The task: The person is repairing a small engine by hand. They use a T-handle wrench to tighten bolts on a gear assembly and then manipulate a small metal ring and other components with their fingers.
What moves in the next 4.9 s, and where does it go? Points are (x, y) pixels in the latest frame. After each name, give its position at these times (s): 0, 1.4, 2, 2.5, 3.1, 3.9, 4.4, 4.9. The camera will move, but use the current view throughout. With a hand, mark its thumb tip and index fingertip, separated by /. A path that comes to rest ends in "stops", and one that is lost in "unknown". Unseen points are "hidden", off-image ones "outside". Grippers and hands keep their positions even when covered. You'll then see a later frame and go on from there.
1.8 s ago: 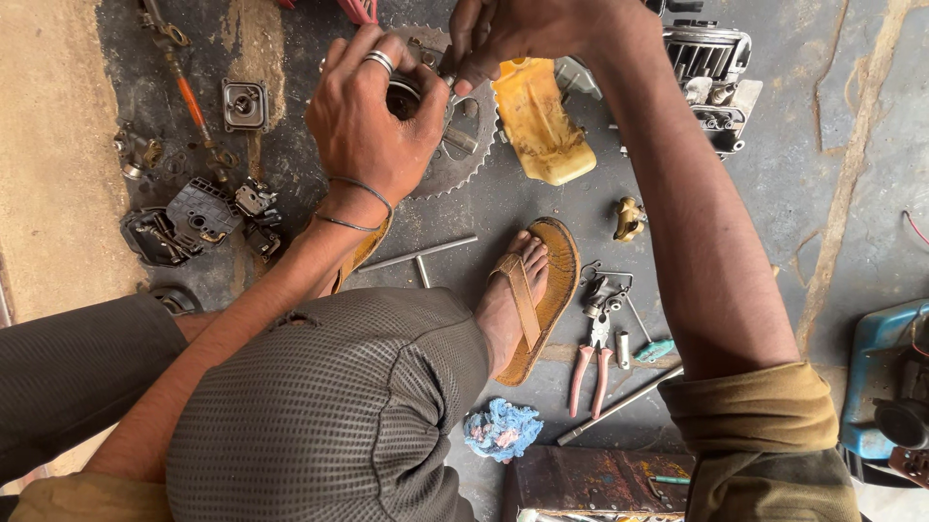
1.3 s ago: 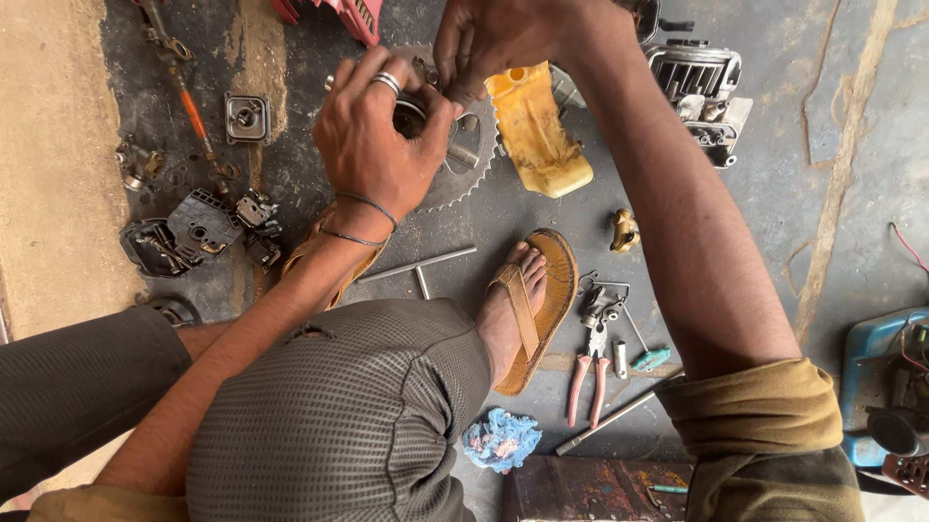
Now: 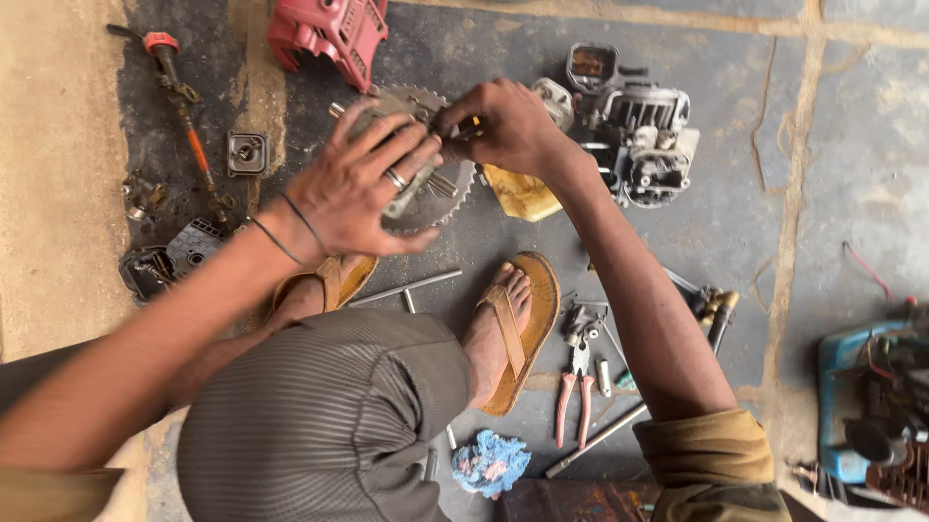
small open-ended spanner: (459, 133) (494, 182) (457, 138) (460, 168) (448, 197) (461, 140) (465, 159) (460, 166)
left hand: (431, 221)/(423, 142) (418, 189)/(421, 139) (413, 195)/(429, 146) (420, 186)/(428, 145) (419, 191)/(425, 145) (420, 191)/(436, 148) stops
right hand: (447, 151)/(436, 137) (476, 166)/(491, 169) (441, 149)/(447, 137) (451, 159)/(449, 158) (440, 185)/(451, 191) (447, 154)/(448, 139) (447, 171)/(448, 154) (456, 182)/(446, 148)

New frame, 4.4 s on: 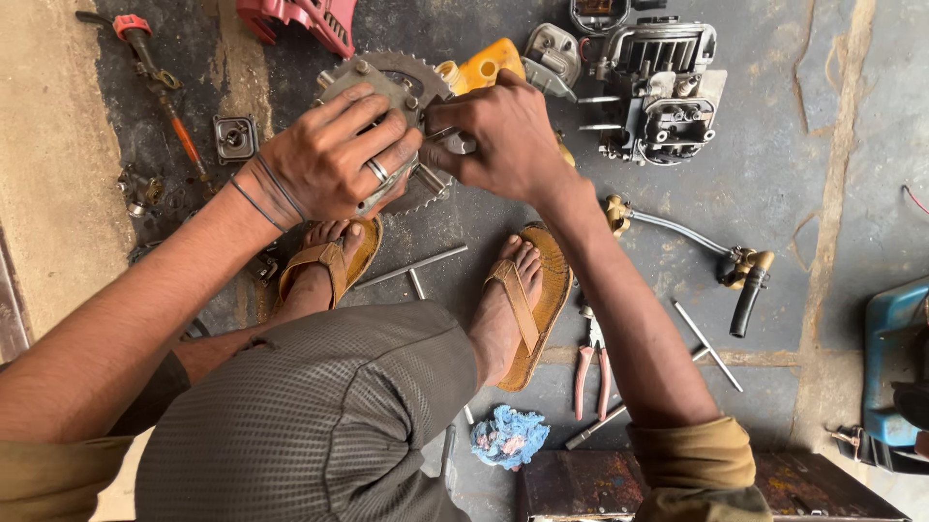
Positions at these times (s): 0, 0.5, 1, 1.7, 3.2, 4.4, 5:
grey metal gear housing: (373, 132) (370, 129) (368, 142) (386, 145) (402, 137) (388, 130) (375, 119)
small open-ended spanner: (447, 135) (442, 144) (441, 153) hidden (474, 155) (467, 159) (390, 231)
left hand: (404, 167)/(409, 127) (407, 170)/(409, 127) (405, 171)/(408, 122) (411, 201)/(419, 120) (431, 132)/(419, 99) (427, 120)/(412, 84) (418, 110)/(403, 61)

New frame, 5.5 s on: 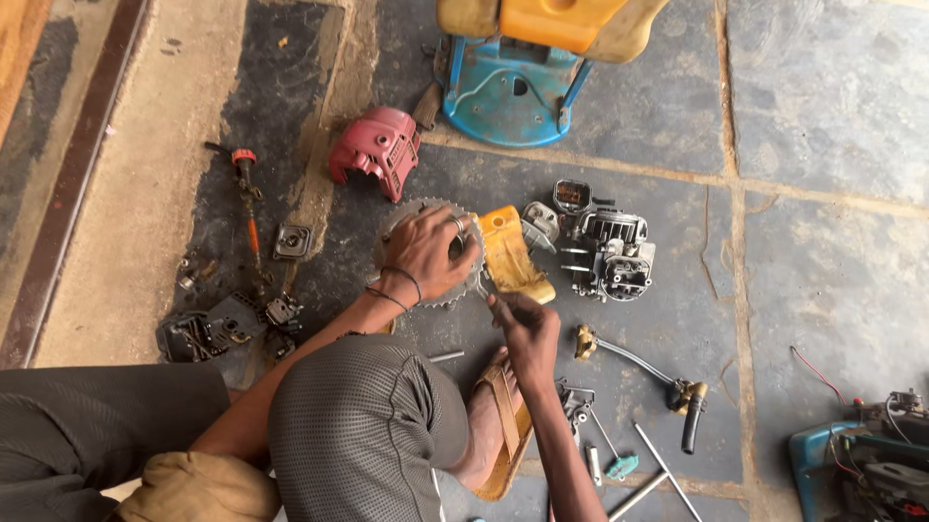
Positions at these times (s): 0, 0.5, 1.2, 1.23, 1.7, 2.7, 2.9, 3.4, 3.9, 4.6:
grey metal gear housing: (443, 248) (443, 247) (447, 235) (447, 232) (444, 237) (454, 250) (455, 249) (452, 247) (458, 237) (454, 240)
small open-ended spanner: (488, 296) (495, 285) (475, 281) (476, 280) (493, 282) hidden hidden hidden (504, 277) (511, 278)
left hand: (472, 243)/(466, 223) (470, 242)/(463, 222) (477, 225)/(468, 204) (477, 225)/(468, 203) (477, 233)/(466, 212) (489, 285)/(485, 228) (495, 270)/(490, 216) (495, 259)/(474, 210) (497, 245)/(478, 219) (497, 249)/(482, 216)
right hand: (490, 301)/(491, 301) (480, 282)/(479, 280) (476, 285)/(473, 285) (477, 284)/(473, 285) (499, 283)/(496, 286) (488, 265)/(486, 249) (478, 255)/(476, 242) unknown

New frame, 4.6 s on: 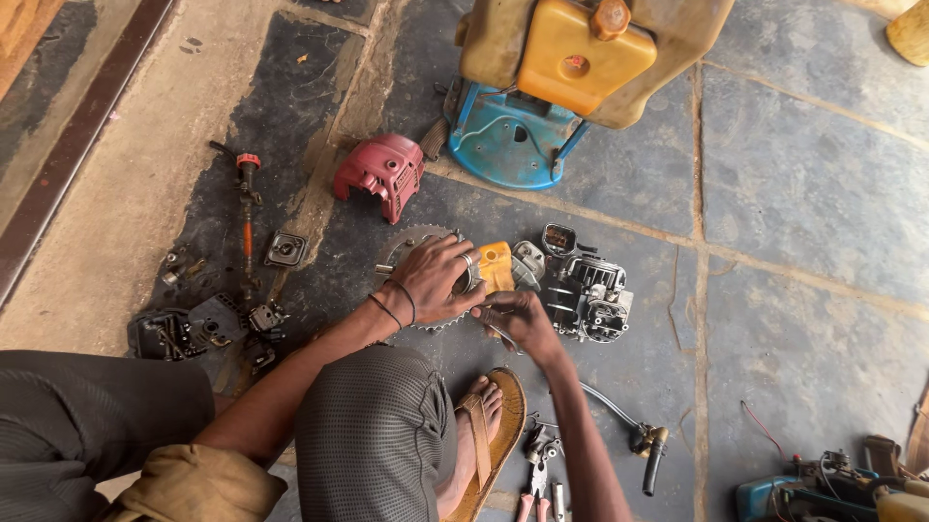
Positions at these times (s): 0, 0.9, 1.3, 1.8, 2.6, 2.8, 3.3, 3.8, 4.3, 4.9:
small open-ended spanner: (491, 316) (484, 320) (483, 321) (482, 322) (484, 289) (486, 289) (488, 295) (481, 302) (473, 310) (482, 313)
left hand: (483, 287)/(472, 254) (476, 310)/(462, 259) (483, 301)/(466, 250) (481, 279)/(469, 255) (481, 296)/(473, 257) (474, 311)/(472, 261) (475, 309)/(472, 253) (483, 275)/(470, 234) (472, 262)/(466, 248) (475, 262)/(469, 244)
right hand: (477, 309)/(472, 309) (474, 316)/(472, 319) (460, 324)/(468, 304) (483, 325)/(482, 321) (480, 301)/(470, 294) (478, 303)/(472, 297) (484, 302)/(473, 293) (483, 315)/(481, 294) (468, 308)/(472, 300) (477, 312)/(479, 306)

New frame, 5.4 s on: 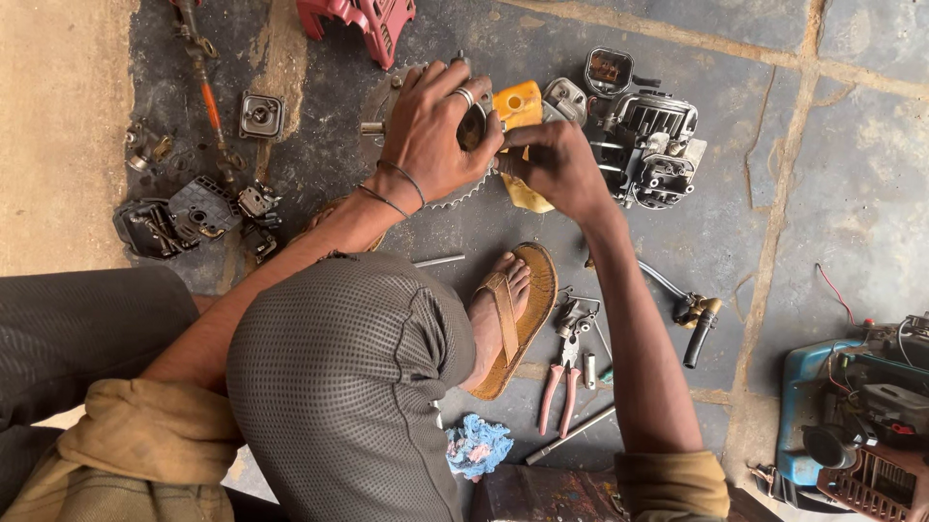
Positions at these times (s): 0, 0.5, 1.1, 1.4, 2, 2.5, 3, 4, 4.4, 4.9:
grey metal gear housing: (449, 126) (456, 129) (454, 108) (455, 108) (462, 97) (460, 97) (470, 100) (460, 99) (452, 118) (455, 121)
small open-ended spanner: (512, 152) (514, 156) (518, 154) (516, 149) (509, 156) (504, 155) (502, 165) (505, 189) (480, 162) (483, 165)
left hand: (496, 120)/(483, 85) (495, 164)/(497, 82) (493, 137)/(485, 72) (492, 141)/(488, 64) (502, 120)/(489, 57) (496, 114)/(489, 52) (498, 115)/(496, 59) (519, 94)/(483, 41) (510, 106)/(484, 74) (508, 105)/(496, 82)
right hand: (516, 163)/(499, 146) (511, 167)/(504, 143) (512, 152)/(522, 152) (514, 154)/(520, 152) (512, 158)/(501, 172) (502, 155)/(495, 176) (502, 166)/(491, 184) (520, 200)/(514, 201) (491, 172)/(487, 171) (481, 166)/(482, 178)

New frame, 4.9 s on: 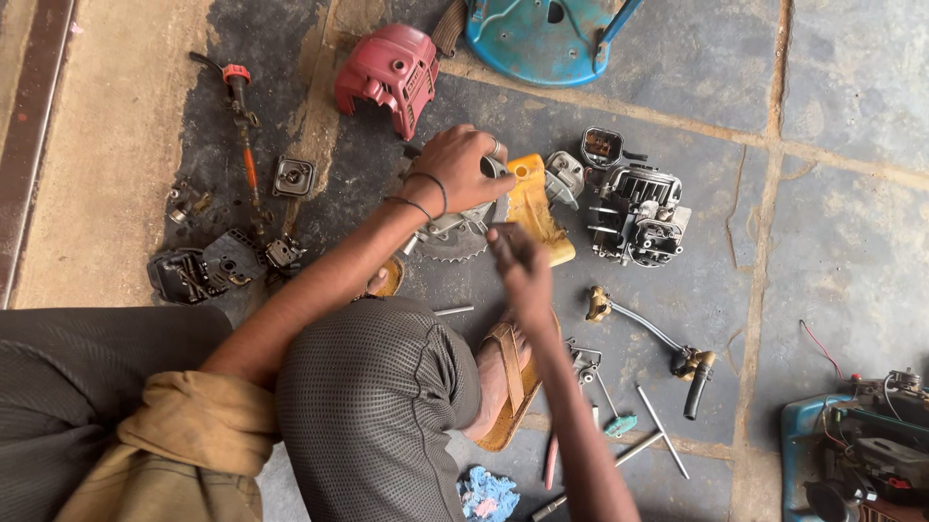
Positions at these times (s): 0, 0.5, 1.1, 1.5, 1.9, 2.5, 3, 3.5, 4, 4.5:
small open-ended spanner: (486, 232) (497, 244) (507, 227) (495, 248) (507, 233) (500, 243) (505, 228) (527, 199) (504, 220) (501, 235)
left hand: (510, 181)/(499, 161) (513, 167)/(496, 150) (515, 196)/(511, 172) (516, 186)/(515, 158) (515, 187)/(513, 159) (515, 180)/(509, 152) (513, 175)/(506, 152) (511, 201)/(505, 153) (495, 223)/(522, 163) (494, 224)/(518, 155)
right hand: (485, 233)/(485, 243) (498, 260)/(492, 252) (503, 229)/(500, 230) (500, 257)/(496, 258) (507, 234)/(505, 240) (493, 230)/(495, 236) (504, 226)/(502, 242) (514, 213)/(512, 212) (511, 219)/(509, 235) (505, 230)/(498, 242)

